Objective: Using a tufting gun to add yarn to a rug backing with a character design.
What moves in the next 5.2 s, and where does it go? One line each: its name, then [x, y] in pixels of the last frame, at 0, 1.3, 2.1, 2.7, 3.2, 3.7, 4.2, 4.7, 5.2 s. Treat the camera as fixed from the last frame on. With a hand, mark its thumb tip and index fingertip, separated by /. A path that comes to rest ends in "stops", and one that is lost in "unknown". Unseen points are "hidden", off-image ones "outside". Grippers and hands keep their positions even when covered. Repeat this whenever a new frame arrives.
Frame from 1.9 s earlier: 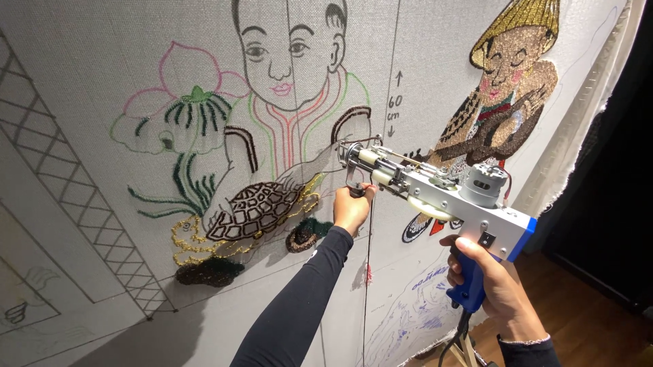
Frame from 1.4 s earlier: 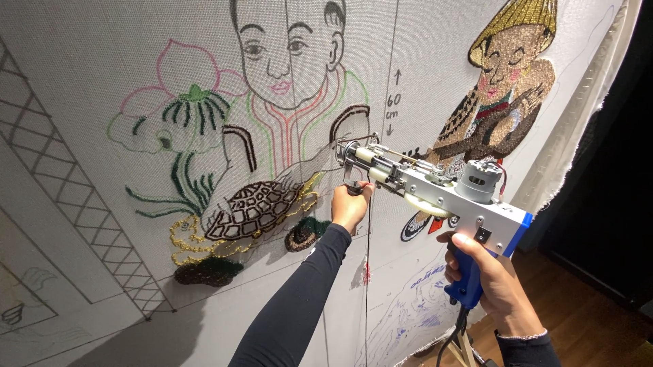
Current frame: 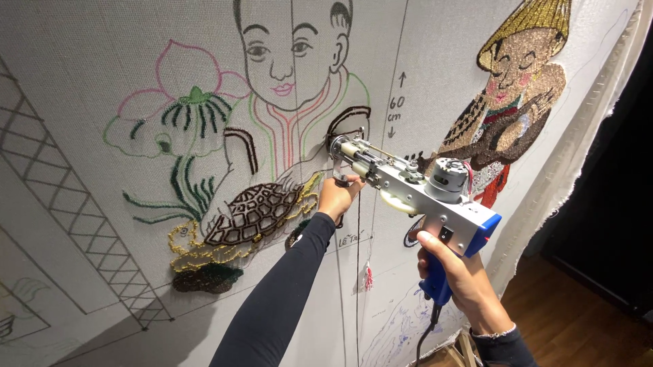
blue and silver tufting gun: [428, 204] [432, 201] [436, 200] [438, 196] [442, 189] [447, 188] [449, 188] stops
left hand: [363, 183]/[362, 183] [365, 182]/[362, 180] [366, 179]/[357, 180] [367, 176]/[361, 178] [366, 172]/[356, 174] [371, 168]/[358, 174] [372, 165]/[357, 172] [372, 163]/[357, 168] [369, 162]/[355, 165]
right hand: [423, 237]/[423, 242] [427, 233]/[422, 243] [431, 231]/[420, 245] [435, 227]/[418, 241] [443, 222]/[421, 235] [447, 220]/[421, 231] [450, 216]/[424, 229] [455, 213]/[428, 229] [456, 215]/[426, 227]

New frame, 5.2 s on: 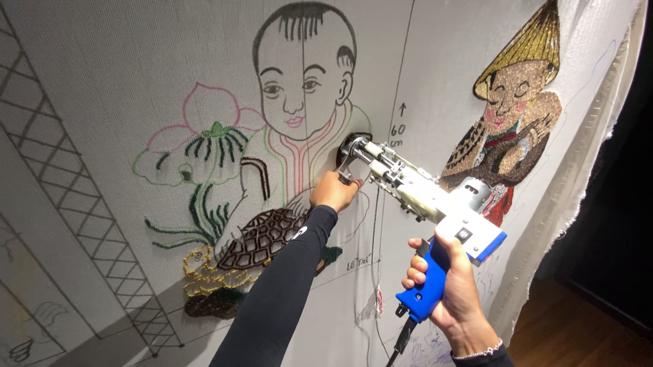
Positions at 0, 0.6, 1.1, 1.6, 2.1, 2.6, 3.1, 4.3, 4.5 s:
blue and silver tufting gun: [442, 204] [445, 202] [448, 202] [457, 203] [480, 220] [484, 225] [454, 227] [452, 223] [448, 219]
left hand: [362, 182]/[349, 185] [363, 179]/[346, 187] [358, 179]/[345, 180] [376, 185]/[359, 191] [402, 211]/[407, 204] [407, 215]/[399, 224] [384, 217]/[378, 224] [382, 213]/[378, 222] [379, 209]/[373, 217]
right hand: [442, 232]/[415, 244] [447, 228]/[417, 241] [447, 227]/[420, 242] [464, 231]/[427, 241] [499, 258]/[459, 262] [500, 269]/[464, 267] [466, 264]/[440, 264] [463, 259]/[439, 261] [456, 256]/[446, 262]

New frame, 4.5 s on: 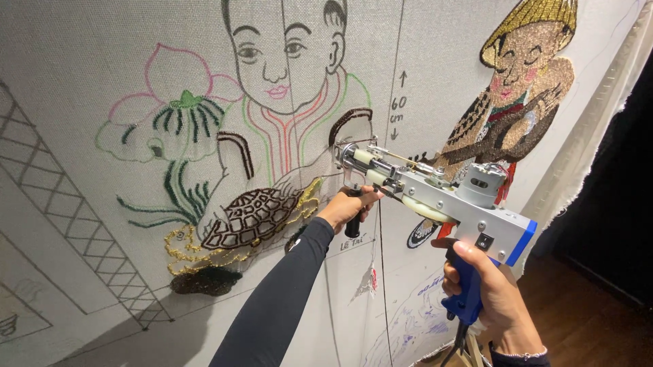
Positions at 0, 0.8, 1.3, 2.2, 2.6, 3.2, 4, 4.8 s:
blue and silver tufting gun: [454, 207] [438, 202] [439, 202] [442, 197] [445, 196] [446, 191] [451, 190] [459, 187]
left hand: [382, 194]/[375, 203] [368, 183]/[366, 183] [359, 185]/[365, 180] [361, 179]/[355, 187] [368, 176]/[361, 185] [365, 171]/[359, 182] [371, 171]/[361, 181] [375, 166]/[359, 171]
right hand: [462, 245]/[451, 251] [432, 240]/[428, 246] [433, 237]/[421, 250] [440, 230]/[420, 243] [443, 227]/[422, 242] [445, 224]/[422, 238] [451, 222]/[422, 235] [457, 217]/[429, 232]

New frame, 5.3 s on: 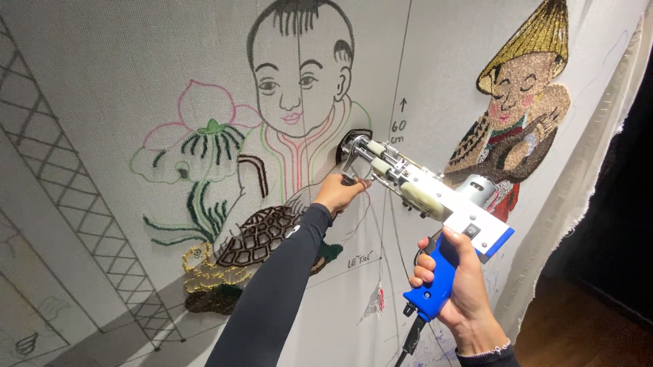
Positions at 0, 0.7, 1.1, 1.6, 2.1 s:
blue and silver tufting gun: [450, 200] [449, 200] [460, 205] [478, 220] [485, 229]
left hand: [369, 184]/[358, 190] [369, 183]/[357, 192] [377, 193]/[371, 194] [401, 212]/[405, 207] [405, 223]/[405, 214]
right hand: [450, 228]/[425, 244] [452, 227]/[427, 242] [472, 240]/[433, 247] [494, 261]/[458, 266] [505, 268]/[473, 272]

